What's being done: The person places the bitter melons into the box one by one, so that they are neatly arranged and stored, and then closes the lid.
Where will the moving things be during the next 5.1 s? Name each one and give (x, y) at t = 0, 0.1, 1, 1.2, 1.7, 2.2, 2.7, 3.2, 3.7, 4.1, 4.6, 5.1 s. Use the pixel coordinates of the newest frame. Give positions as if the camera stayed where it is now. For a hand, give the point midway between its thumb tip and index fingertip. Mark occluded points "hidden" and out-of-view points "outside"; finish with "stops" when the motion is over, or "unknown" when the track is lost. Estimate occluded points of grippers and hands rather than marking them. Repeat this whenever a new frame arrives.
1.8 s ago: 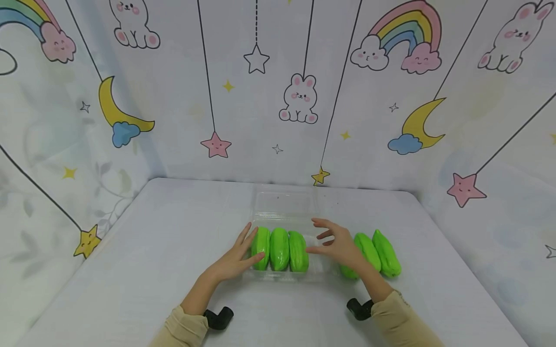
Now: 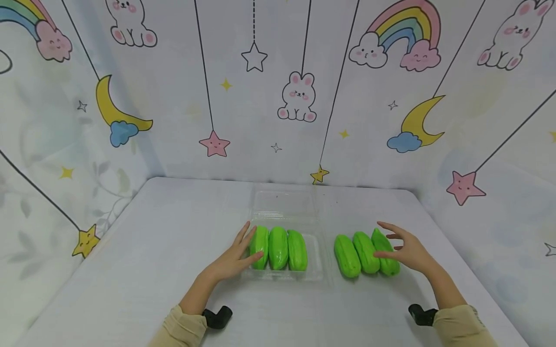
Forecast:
green bitter melon with pointed tip: (386, 253) (386, 253) (386, 253) (384, 251) (384, 250) (386, 247) (380, 238) (359, 235) (343, 236) (332, 235) (318, 240) (315, 247)
right hand: (379, 239) (381, 240) (385, 253) (384, 253) (385, 252) (388, 248) (382, 240) (361, 237) (343, 237) (331, 237) (316, 244) (314, 246)

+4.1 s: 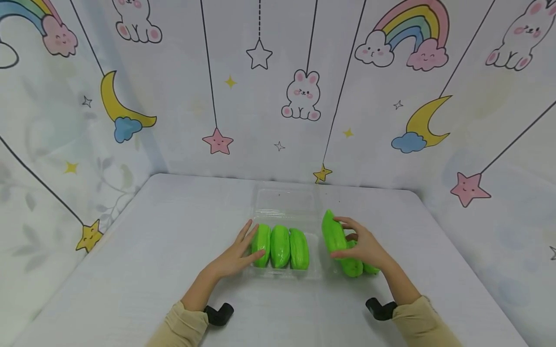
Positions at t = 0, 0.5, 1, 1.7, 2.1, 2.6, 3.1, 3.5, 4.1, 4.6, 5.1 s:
green bitter melon with pointed tip: (334, 235) (320, 240) (317, 246) stops
green bitter melon: (370, 265) (370, 265) (370, 265) (370, 265) (370, 265) (370, 265) (370, 265) (370, 265) (370, 265) (368, 254) (372, 251)
right hand: (334, 237) (318, 243) (316, 246) (333, 233) (346, 230) (360, 232) (371, 238) (372, 245) (371, 251) (370, 254) (373, 250)

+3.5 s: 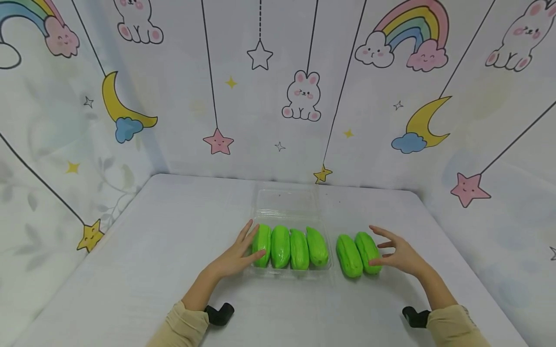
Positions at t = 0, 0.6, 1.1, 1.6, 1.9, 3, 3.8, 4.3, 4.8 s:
green bitter melon: (368, 253) (368, 253) (368, 253) (372, 249) (373, 246) (349, 236) (319, 237) (302, 237) (285, 238)
right hand: (372, 245) (372, 251) (370, 254) (374, 250) (374, 247) (350, 235) (322, 236) (303, 234) (283, 236)

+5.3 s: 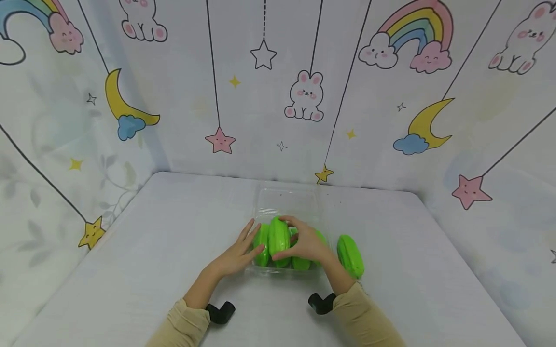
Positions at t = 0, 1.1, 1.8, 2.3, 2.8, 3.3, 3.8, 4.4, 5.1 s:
right hand: (276, 238) (272, 238) (279, 232) (292, 230) (305, 230) (321, 232) (334, 233) (353, 233) (355, 244)

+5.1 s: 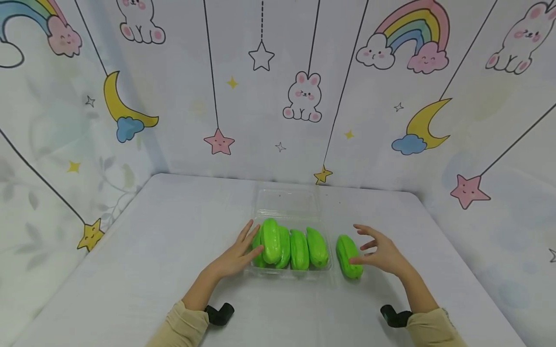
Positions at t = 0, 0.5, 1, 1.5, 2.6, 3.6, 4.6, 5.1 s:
green bitter melon: (349, 256) (349, 256) (347, 256) (347, 254) (337, 240) (312, 236) (306, 240) (308, 241)
right hand: (354, 244) (350, 251) (346, 255) (347, 254) (335, 238) (310, 233) (302, 239) (304, 238)

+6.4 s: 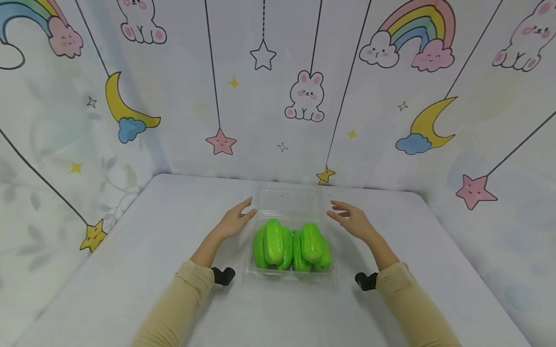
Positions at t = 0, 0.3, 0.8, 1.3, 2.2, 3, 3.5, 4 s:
left hand: (255, 204) (256, 201) (257, 201) (256, 200) (251, 214) (247, 241) (249, 265) unknown
right hand: (331, 208) (330, 208) (328, 209) (334, 206) (342, 222) (344, 250) (339, 275) unknown

